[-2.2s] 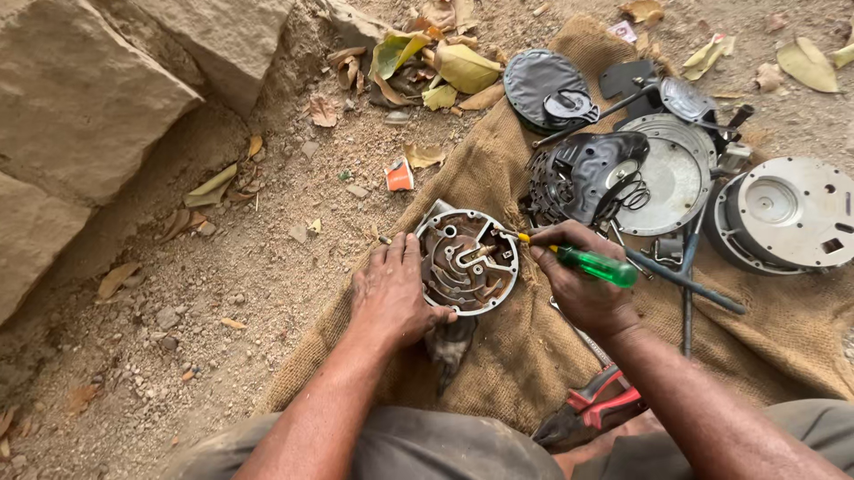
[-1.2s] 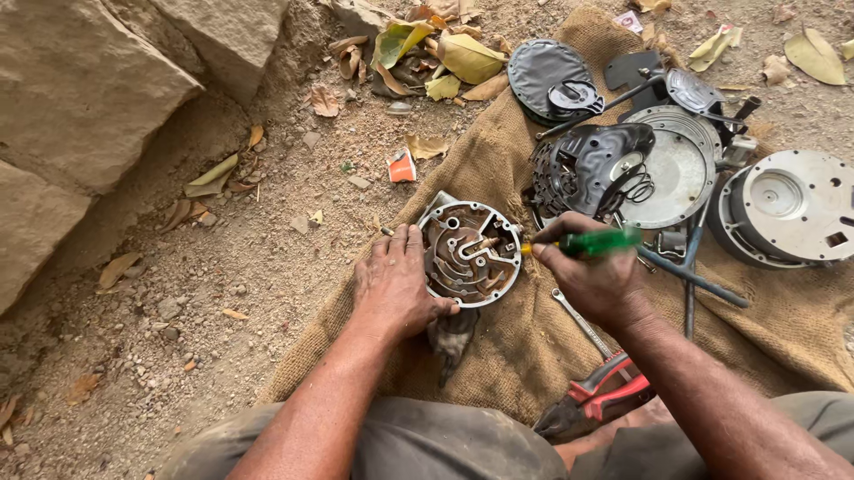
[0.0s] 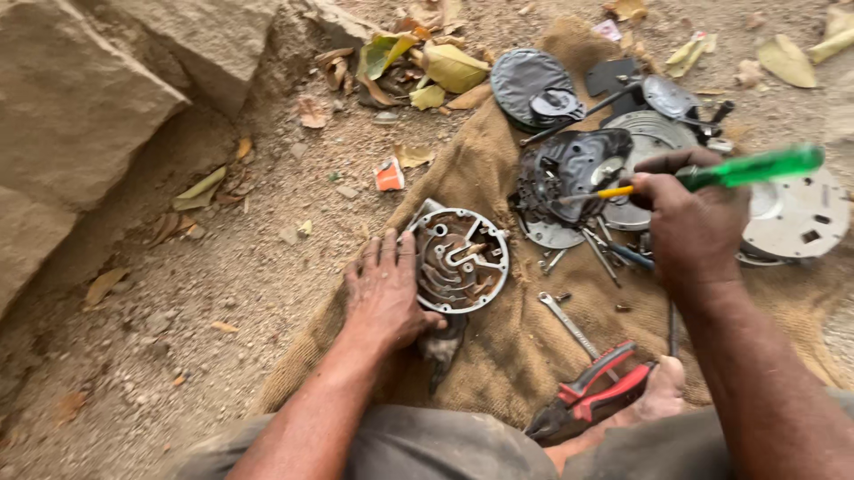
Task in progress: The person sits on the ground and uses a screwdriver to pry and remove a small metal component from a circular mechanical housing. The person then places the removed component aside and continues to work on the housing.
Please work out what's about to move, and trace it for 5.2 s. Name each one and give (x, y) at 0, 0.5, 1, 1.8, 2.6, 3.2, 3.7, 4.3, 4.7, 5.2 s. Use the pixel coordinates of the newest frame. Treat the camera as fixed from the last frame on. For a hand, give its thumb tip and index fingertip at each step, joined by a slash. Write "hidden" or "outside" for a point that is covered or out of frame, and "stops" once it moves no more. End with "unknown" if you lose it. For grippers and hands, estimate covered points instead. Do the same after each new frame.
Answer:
green-handled screwdriver: (701, 177) (557, 248) (523, 262) (493, 215) stops
small dark metal lever: hidden hidden hidden (531, 185) (519, 208) (523, 191) (504, 234) (468, 253) (462, 250) (474, 243)
black rubber diaphragm with silver disc: (584, 168) (584, 168) (584, 168) (610, 156) (573, 170) stops
left hand: (446, 326)/(405, 233) (447, 322)/(404, 232) (447, 321)/(406, 232) (449, 311)/(405, 231) (445, 272)/(412, 232) (438, 259)/(413, 230) (428, 249)/(415, 230) (438, 244)/(458, 241) stops
right hand: (640, 184)/(643, 177) (536, 270)/(531, 257) (510, 274)/(525, 269) (531, 201)/(529, 189) (523, 224)/(525, 209) (537, 200)/(535, 208) (510, 238)/(513, 234) (498, 260)/(501, 245) (483, 260)/(483, 240) (496, 254)/(492, 237)

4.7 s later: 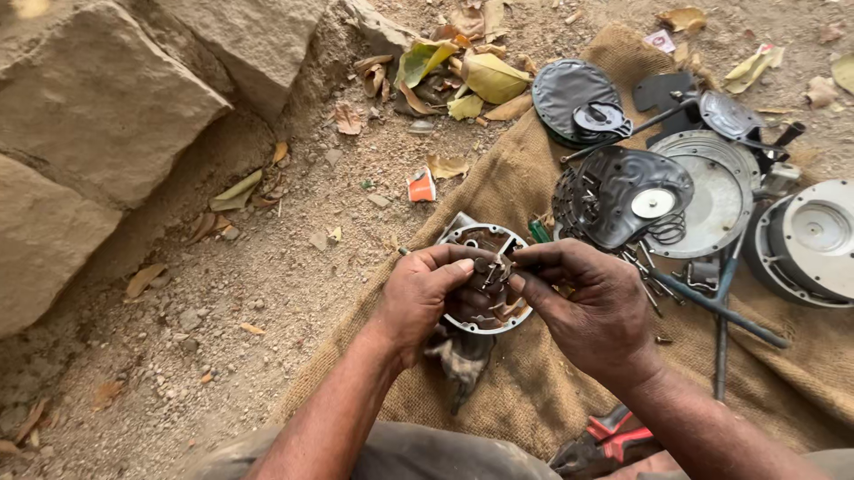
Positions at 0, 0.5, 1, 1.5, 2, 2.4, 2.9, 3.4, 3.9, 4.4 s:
small dark metal lever: (494, 271) (507, 263) (499, 271) (499, 275) (498, 273) (499, 270) (499, 271) (506, 263) (501, 262) (516, 248)
left hand: (469, 264)/(487, 262) (471, 262)/(485, 258) (480, 265)/(490, 250) (483, 268)/(495, 254) (484, 268)/(495, 248) (484, 266)/(495, 250) (486, 269)/(497, 254) (495, 271)/(505, 249) (474, 246)/(486, 263) (452, 248)/(451, 235)
right hand: (517, 284)/(517, 262) (530, 276)/(526, 258) (518, 293)/(510, 245) (515, 293)/(501, 257) (504, 297)/(503, 258) (499, 298)/(505, 261) (504, 294)/(499, 261) (528, 260)/(499, 286) (530, 265)/(497, 286) (544, 253)/(534, 272)

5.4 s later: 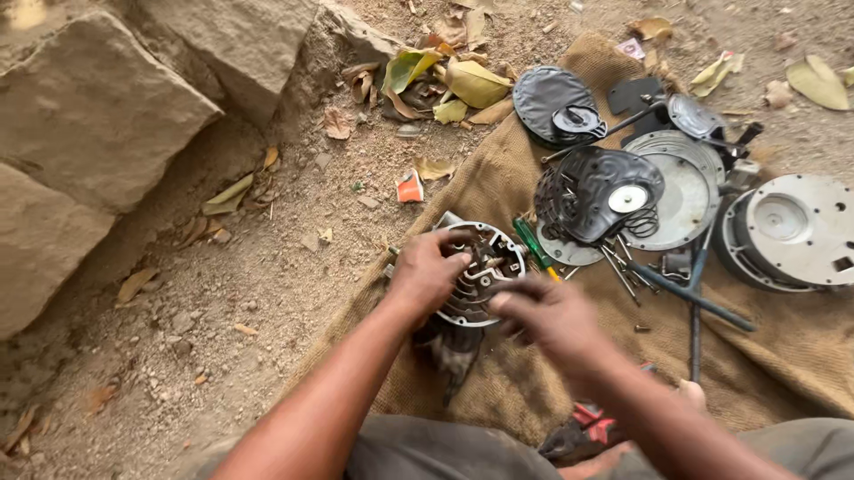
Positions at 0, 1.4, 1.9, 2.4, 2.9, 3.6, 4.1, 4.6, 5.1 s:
left hand: (464, 261)/(465, 246) (479, 259)/(474, 252) (473, 261)/(460, 259) (474, 264)/(458, 261) (464, 259)/(441, 256) (470, 255)/(443, 252) (477, 257)/(443, 252) (479, 255)/(445, 251) (473, 256)/(450, 253)
right hand: (494, 299)/(485, 293) (572, 228)/(565, 223) (528, 287)/(508, 256) (531, 281)/(509, 257) (531, 285)/(507, 260) (527, 289)/(508, 265) (527, 289)/(506, 262) (543, 271)/(527, 257) (532, 279)/(509, 256)

